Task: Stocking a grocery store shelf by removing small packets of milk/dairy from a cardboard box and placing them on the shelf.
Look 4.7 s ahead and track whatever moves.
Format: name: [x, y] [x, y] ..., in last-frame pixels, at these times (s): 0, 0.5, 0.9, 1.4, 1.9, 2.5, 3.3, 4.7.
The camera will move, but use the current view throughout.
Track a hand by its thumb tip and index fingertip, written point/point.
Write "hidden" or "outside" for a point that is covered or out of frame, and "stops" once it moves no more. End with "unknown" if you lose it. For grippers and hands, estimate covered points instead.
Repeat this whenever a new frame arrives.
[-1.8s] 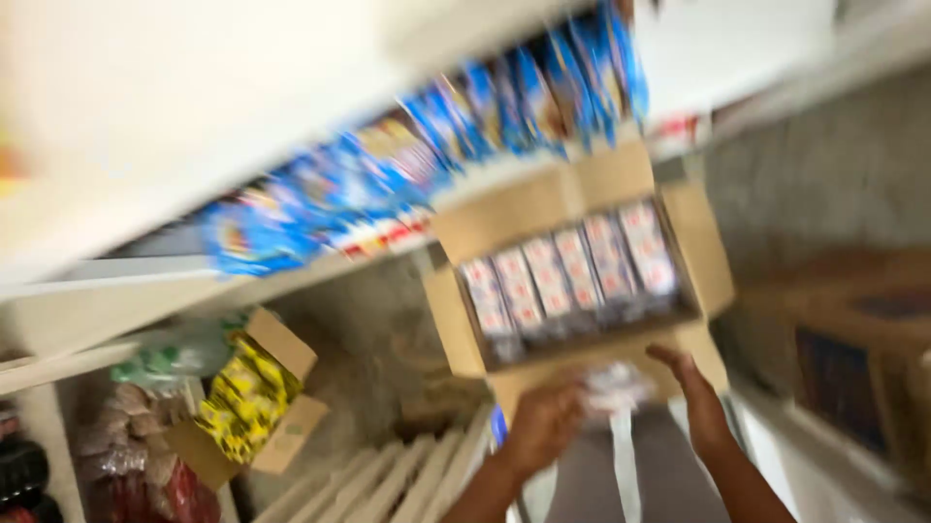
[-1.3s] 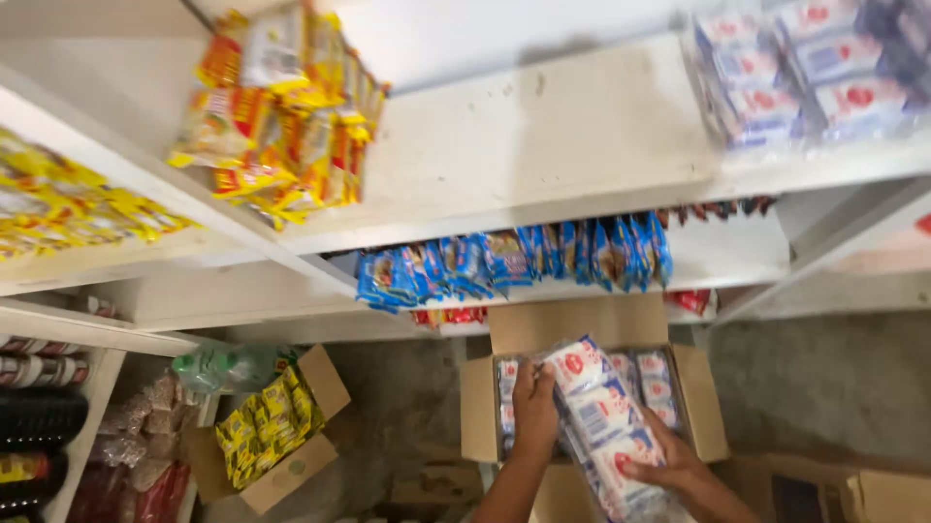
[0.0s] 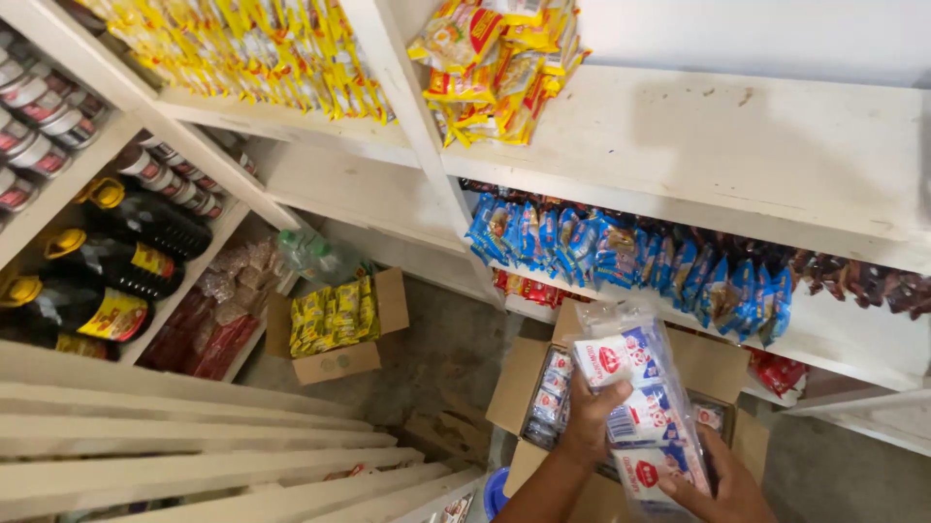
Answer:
plastic-wrapped bundle of white and blue milk packets: [640, 411] [662, 409] [745, 370] outside outside outside hidden hidden
left hand: [623, 380]/[619, 347] [693, 390]/[665, 346] [761, 357]/[743, 300] outside outside outside [662, 447]/[676, 436] [605, 517]/[607, 516]
right hand: [666, 471]/[679, 426] [702, 450]/[699, 439] [757, 445]/[765, 413] outside outside [872, 466]/[865, 452] outside [693, 461]/[698, 477]

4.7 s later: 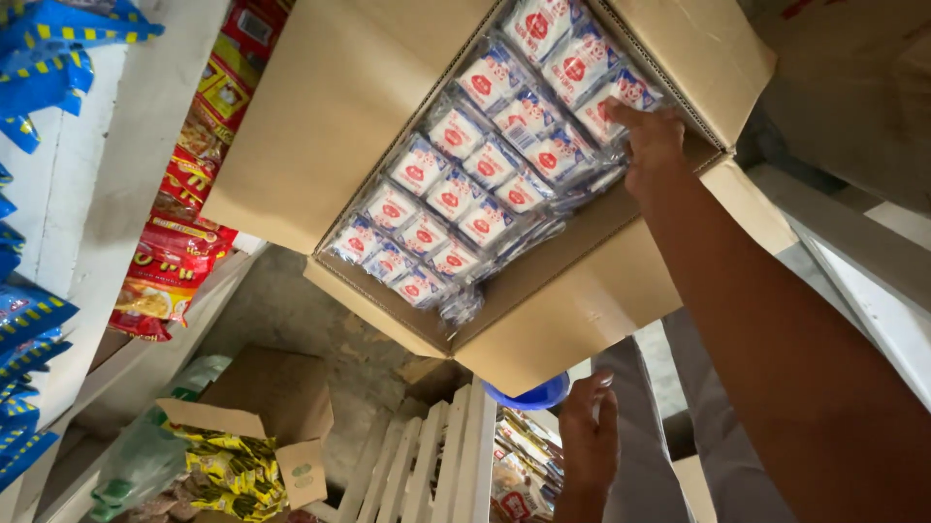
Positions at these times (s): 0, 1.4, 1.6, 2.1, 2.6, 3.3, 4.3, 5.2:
left hand: [608, 393]/[608, 376] outside/[502, 494] outside unknown
right hand: [607, 105]/[636, 101] outside outside unknown

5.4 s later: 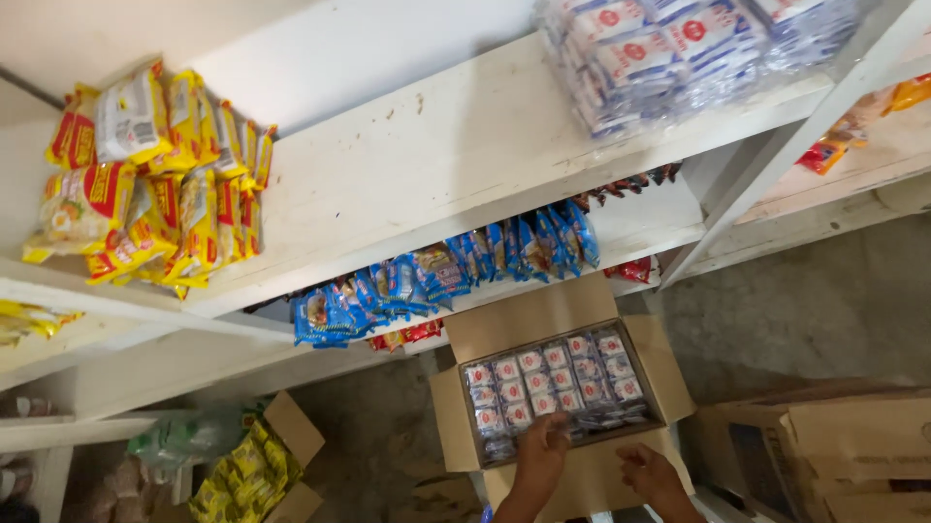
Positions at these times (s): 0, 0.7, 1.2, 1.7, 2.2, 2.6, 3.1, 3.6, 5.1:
plastic-wrapped bundle of white and blue milk packets: [586, 370] [586, 370] [586, 370] [584, 373] [582, 369] [585, 395] [557, 473] [545, 403] outside
left hand: [563, 437]/[564, 422] [563, 489]/[564, 478] [565, 498]/[566, 489] [577, 498]/[578, 493] [580, 492]/[581, 486] [561, 466]/[562, 464] [539, 454]/[541, 436] [519, 396]/[506, 355] outside
right hand: [623, 460]/[617, 455] [609, 505]/[611, 499] [623, 451]/[629, 454] [585, 399]/[602, 390] [578, 398]/[603, 389] [578, 421]/[592, 417] [583, 512]/[595, 487] [622, 454]/[608, 395] [848, 75]/[856, 63]

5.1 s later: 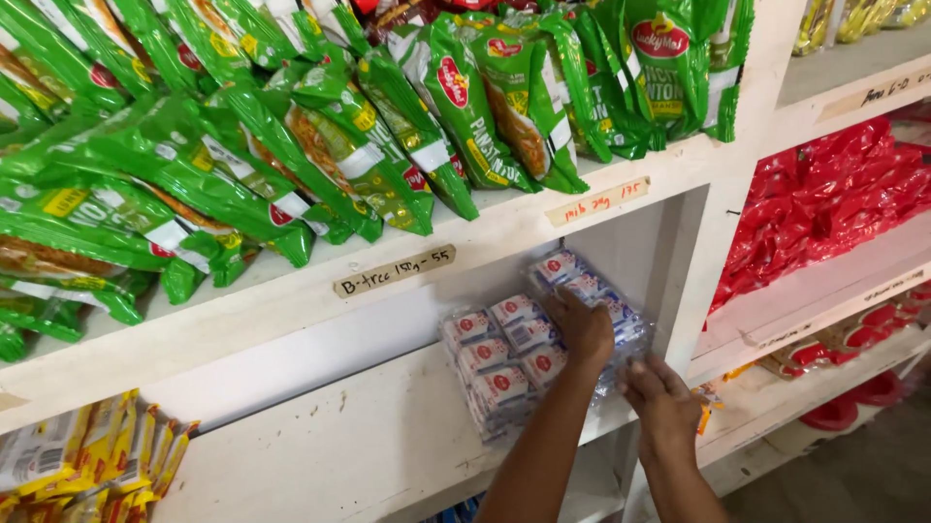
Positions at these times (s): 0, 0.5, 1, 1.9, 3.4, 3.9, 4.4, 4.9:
plastic-wrapped bundle of white and blue milk packets: outside outside outside outside outside outside outside [510, 471]
left hand: [600, 302]/[556, 290] [625, 308]/[596, 279] [605, 293]/[583, 268] outside outside outside outside [475, 432]/[466, 420]

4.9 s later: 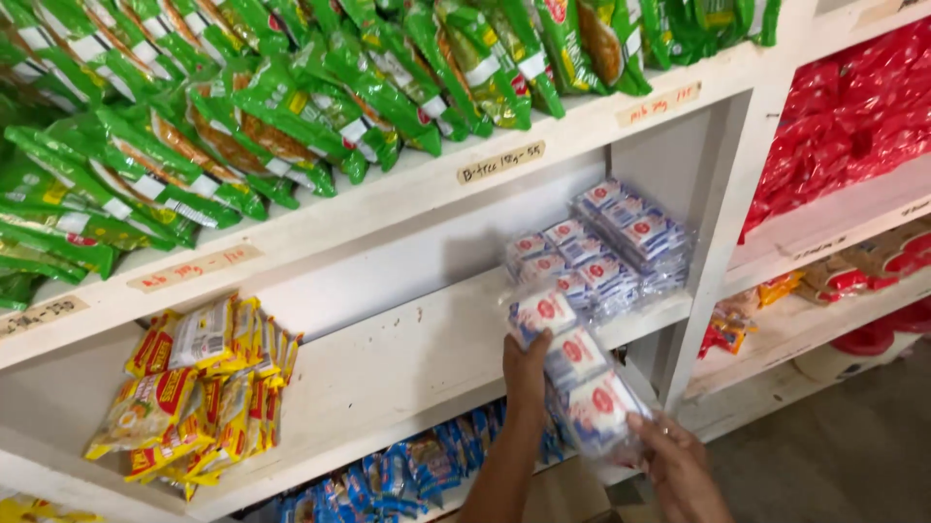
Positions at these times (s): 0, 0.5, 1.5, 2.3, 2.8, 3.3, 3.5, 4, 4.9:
plastic-wrapped bundle of white and blue milk packets: [576, 363] [587, 234] [588, 240] [585, 231] stops
left hand: [546, 331]/[535, 325] [572, 216]/[555, 217] [633, 224]/[615, 206] [561, 240]/[545, 227] [540, 264]/[528, 246] [545, 267]/[511, 272] [547, 274]/[525, 274] [546, 270]/[514, 262] [547, 249]/[526, 237]
right hand: [637, 420]/[628, 408] [627, 263]/[628, 269] [613, 292]/[601, 294] [585, 345]/[582, 338] [572, 328]/[566, 321] [574, 315]/[567, 328] [576, 319]/[568, 325] [579, 321]/[571, 325] [607, 259]/[612, 238]

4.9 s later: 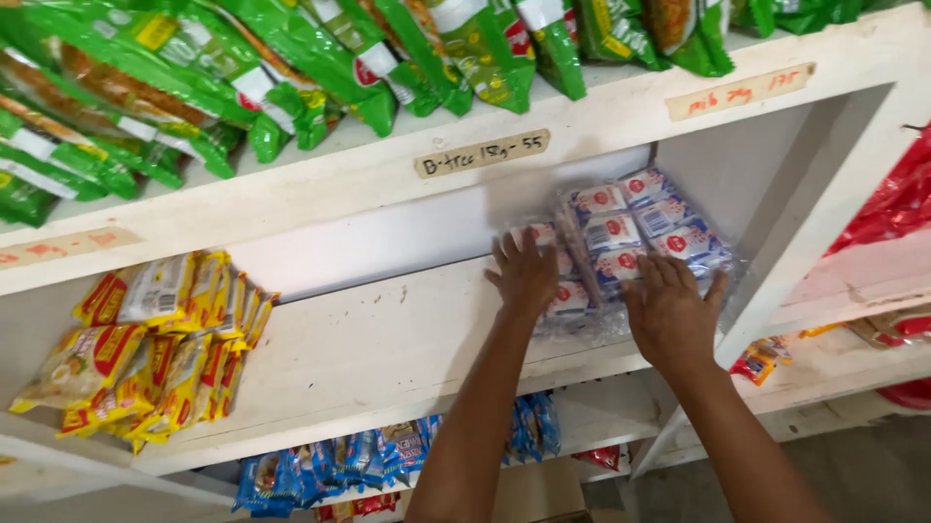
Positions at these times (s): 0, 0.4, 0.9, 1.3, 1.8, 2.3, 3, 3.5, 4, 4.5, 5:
left hand: [560, 250]/[539, 230] [550, 275]/[521, 242] [543, 278]/[511, 255] [546, 276]/[512, 256] [529, 312]/[489, 287] outside outside outside outside outside outside/[494, 500]
right hand: [627, 283]/[640, 256] [573, 259]/[581, 204] [576, 257]/[570, 220] [571, 251]/[577, 214] [588, 266]/[594, 217] [643, 440]/[651, 418] outside outside outside outside outside

